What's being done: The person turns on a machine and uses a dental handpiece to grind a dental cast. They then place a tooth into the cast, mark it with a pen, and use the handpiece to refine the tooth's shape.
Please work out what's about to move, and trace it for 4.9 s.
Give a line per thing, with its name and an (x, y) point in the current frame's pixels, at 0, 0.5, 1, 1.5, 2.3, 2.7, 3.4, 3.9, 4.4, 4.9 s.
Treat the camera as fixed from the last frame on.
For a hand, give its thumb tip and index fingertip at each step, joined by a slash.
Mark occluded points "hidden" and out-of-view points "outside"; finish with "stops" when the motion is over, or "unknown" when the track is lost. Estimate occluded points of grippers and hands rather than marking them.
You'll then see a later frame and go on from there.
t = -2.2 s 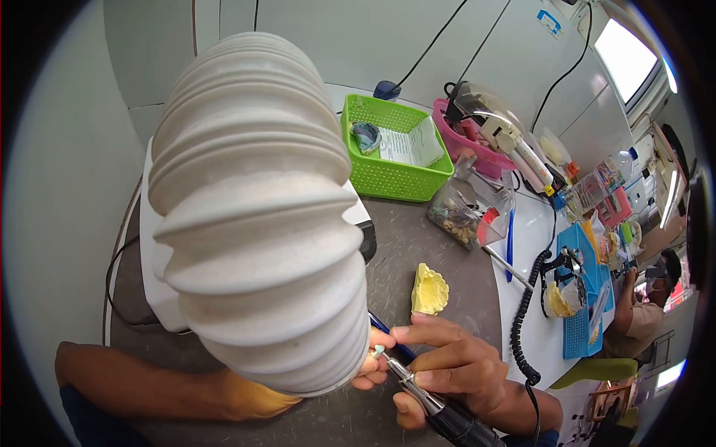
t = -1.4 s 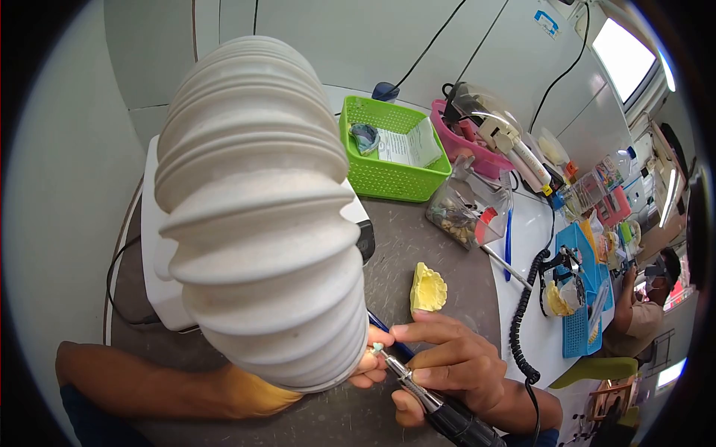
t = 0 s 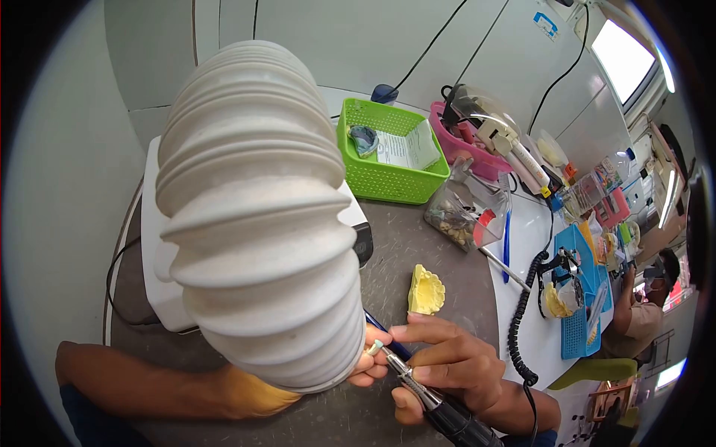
black and silver dental handpiece: (443, 413) (439, 415) (444, 414) (438, 417) (437, 433) (432, 432) (433, 433) (436, 428) (434, 433) (441, 427)
left hand: (348, 350)/(372, 332) (345, 351)/(372, 334) (350, 351)/(376, 334) (348, 346)/(374, 333) (346, 345)/(368, 327) (353, 348)/(368, 326) (346, 348)/(354, 333) (341, 338)/(359, 324) (346, 345)/(358, 335) (347, 353)/(362, 337)
right hand: (381, 393)/(417, 368) (378, 395)/(411, 369) (383, 392)/(418, 366) (380, 395)/(412, 372) (380, 416)/(404, 396) (372, 412)/(402, 395) (375, 412)/(403, 395) (378, 408)/(404, 389) (377, 412)/(402, 395) unknown

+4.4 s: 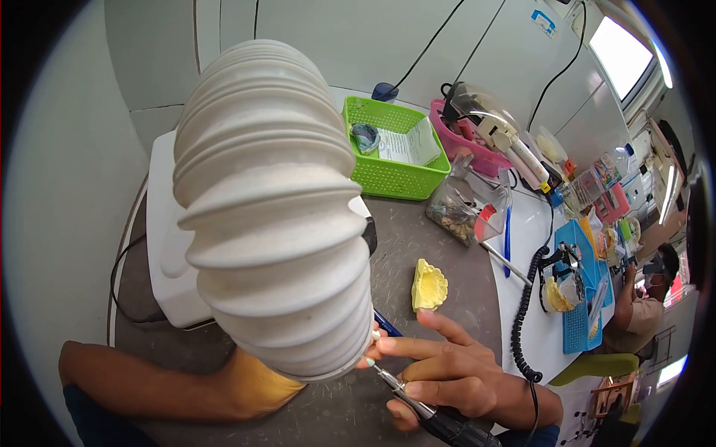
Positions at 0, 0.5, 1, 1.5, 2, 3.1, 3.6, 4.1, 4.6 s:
black and silver dental handpiece: (440, 424) (447, 418) (454, 411) (452, 405) stops

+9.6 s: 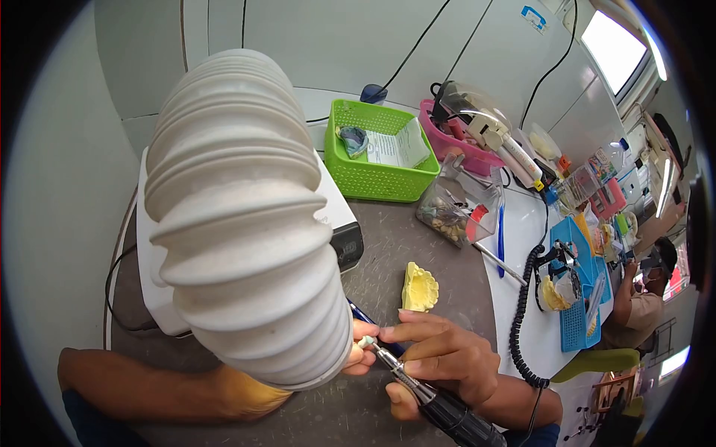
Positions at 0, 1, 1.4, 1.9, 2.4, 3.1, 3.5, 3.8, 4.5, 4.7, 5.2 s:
black and silver dental handpiece: (439, 408) (440, 406) (439, 407) (438, 411) (440, 408) (453, 393) (469, 385) (458, 387) (471, 386) (467, 388) (470, 375)
left hand: (339, 349)/(352, 330) (339, 349)/(353, 331) (338, 349)/(352, 332) (338, 353)/(350, 335) (347, 356)/(361, 335) (349, 346)/(357, 328) (348, 340)/(358, 320) (344, 336)/(357, 317) (365, 355)/(366, 333) (360, 356)/(361, 336) (348, 349)/(353, 340)
right hand: (378, 387)/(413, 359) (377, 386)/(413, 357) (376, 387)/(411, 361) (376, 390)/(406, 366) (378, 385)/(408, 364) (387, 371)/(424, 343) (393, 378)/(406, 328) (389, 383)/(392, 335) (396, 379)/(407, 339) (400, 395)/(402, 331) (393, 357)/(390, 319)

